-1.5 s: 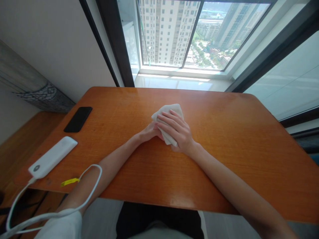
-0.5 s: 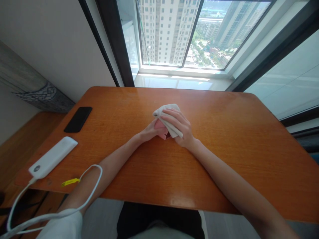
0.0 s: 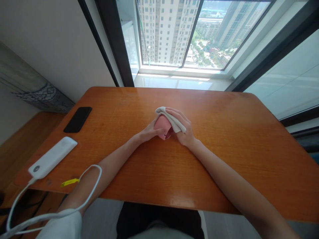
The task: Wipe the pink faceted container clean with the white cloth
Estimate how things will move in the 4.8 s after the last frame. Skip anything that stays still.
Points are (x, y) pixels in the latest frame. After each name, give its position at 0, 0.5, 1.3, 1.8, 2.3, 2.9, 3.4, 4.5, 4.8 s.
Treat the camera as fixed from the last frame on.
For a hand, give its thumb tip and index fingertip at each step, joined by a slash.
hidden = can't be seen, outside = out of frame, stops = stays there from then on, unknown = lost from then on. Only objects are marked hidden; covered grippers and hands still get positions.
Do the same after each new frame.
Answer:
pink faceted container: (163, 127) (166, 126) (165, 126) (160, 134) (164, 128) (166, 126) (159, 133) (166, 126) (166, 127)
left hand: (167, 131)/(168, 116) (168, 133)/(170, 113) (166, 127)/(170, 119) (168, 137)/(168, 131) (169, 129)/(170, 121) (168, 128)/(170, 119) (168, 131)/(169, 128) (170, 128)/(171, 119) (169, 130)/(170, 118)
right hand: (172, 125)/(165, 112) (173, 120)/(170, 109) (174, 120)/(169, 110) (164, 139)/(156, 128) (173, 124)/(168, 112) (173, 120)/(170, 110) (166, 139)/(155, 130) (172, 121)/(167, 111) (173, 123)/(169, 111)

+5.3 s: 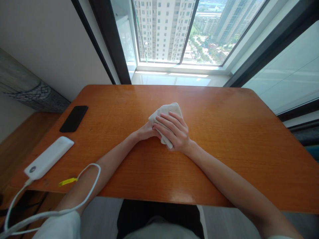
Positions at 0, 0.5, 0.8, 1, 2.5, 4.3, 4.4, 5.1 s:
pink faceted container: (162, 125) (161, 126) (164, 124) (165, 124) (163, 126) (161, 129) (162, 129) (162, 118)
white cloth: (166, 121) (166, 117) (174, 112) (174, 112) (168, 115) (167, 121) (168, 120) (172, 109)
left hand: (166, 134)/(167, 127) (167, 128)/(167, 120) (167, 127)/(169, 115) (167, 128)/(169, 115) (169, 131)/(169, 120) (169, 134)/(166, 130) (169, 133)/(168, 125) (161, 120)/(164, 112)
right hand: (162, 138)/(153, 128) (165, 126)/(162, 112) (171, 117)/(167, 108) (171, 117)/(166, 108) (166, 118)/(164, 107) (168, 133)/(162, 117) (171, 127)/(166, 111) (171, 118)/(166, 105)

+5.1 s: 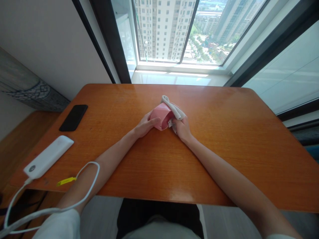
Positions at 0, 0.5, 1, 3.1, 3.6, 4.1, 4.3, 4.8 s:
white cloth: (172, 108) (174, 109) (177, 109) (151, 125) (153, 124) (157, 122) (156, 120) (171, 119)
left hand: (161, 119)/(164, 111) (163, 123)/(164, 108) (166, 125)/(164, 107) unknown
right hand: (171, 118)/(166, 104) (171, 115)/(170, 104) (177, 115)/(176, 102) (154, 135)/(145, 126) (156, 135)/(148, 123) (157, 133)/(152, 119) (158, 131)/(153, 117) (170, 123)/(168, 110)

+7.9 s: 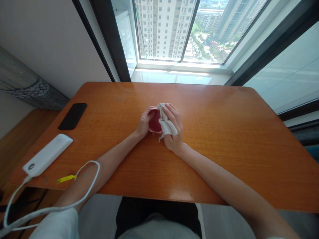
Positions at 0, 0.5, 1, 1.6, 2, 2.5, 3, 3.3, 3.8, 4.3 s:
white cloth: (167, 122) (162, 120) (159, 119) (164, 122) (163, 123) (168, 123) (167, 119) (169, 122) stops
right hand: (162, 124)/(162, 107) (160, 125)/(161, 107) (158, 127)/(158, 108) (161, 125)/(162, 107) (160, 125)/(161, 107) (164, 124)/(164, 106) (161, 122)/(168, 103) (164, 123)/(163, 108) (163, 124)/(161, 110) (162, 123)/(164, 106)

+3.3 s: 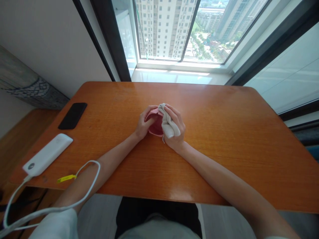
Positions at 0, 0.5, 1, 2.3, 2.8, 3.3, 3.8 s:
pink faceted container: (156, 122) (156, 125) (156, 120) (156, 118) (158, 114) (158, 121) (158, 118)
left hand: (158, 115)/(159, 109) (159, 116)/(160, 115) (154, 109)/(156, 109) (152, 108)/(153, 109) (154, 109)/(153, 109) (159, 113)/(161, 108) (154, 109)/(156, 106)
right hand: (165, 122)/(164, 107) (163, 124)/(162, 110) (163, 123)/(165, 105) (162, 122)/(166, 103) (164, 120)/(172, 102) (169, 118)/(167, 105) (165, 119)/(168, 102)

